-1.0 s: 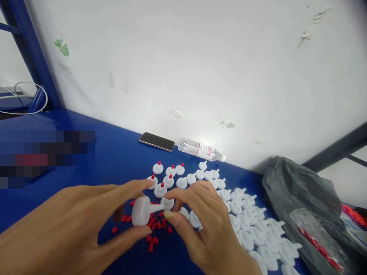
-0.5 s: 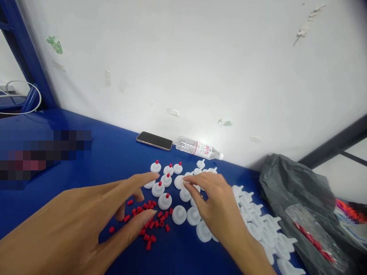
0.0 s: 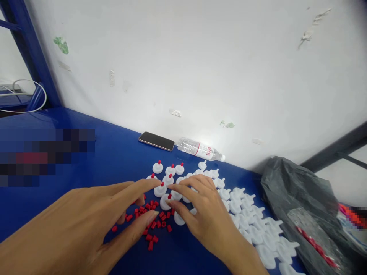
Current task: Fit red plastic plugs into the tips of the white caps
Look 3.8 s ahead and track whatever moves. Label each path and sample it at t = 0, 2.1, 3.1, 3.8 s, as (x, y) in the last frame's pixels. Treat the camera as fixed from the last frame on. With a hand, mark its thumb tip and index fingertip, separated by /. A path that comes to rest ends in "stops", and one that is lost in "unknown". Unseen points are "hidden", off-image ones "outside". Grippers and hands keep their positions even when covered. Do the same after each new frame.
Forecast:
white nozzle cap: (166, 202) (139, 211) (167, 206) (167, 201)
right hand: (169, 199)/(167, 188) (155, 219)/(157, 204) (170, 197)/(165, 197) (170, 196)/(166, 196)

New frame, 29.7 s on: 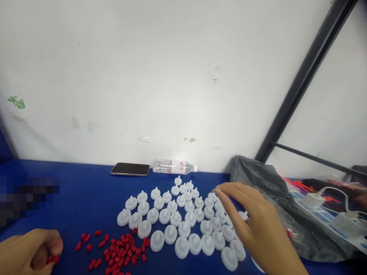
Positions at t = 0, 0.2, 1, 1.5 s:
right hand: (220, 193)/(214, 195) (209, 196)/(203, 199) (179, 214)/(169, 219) (178, 221)/(170, 216)

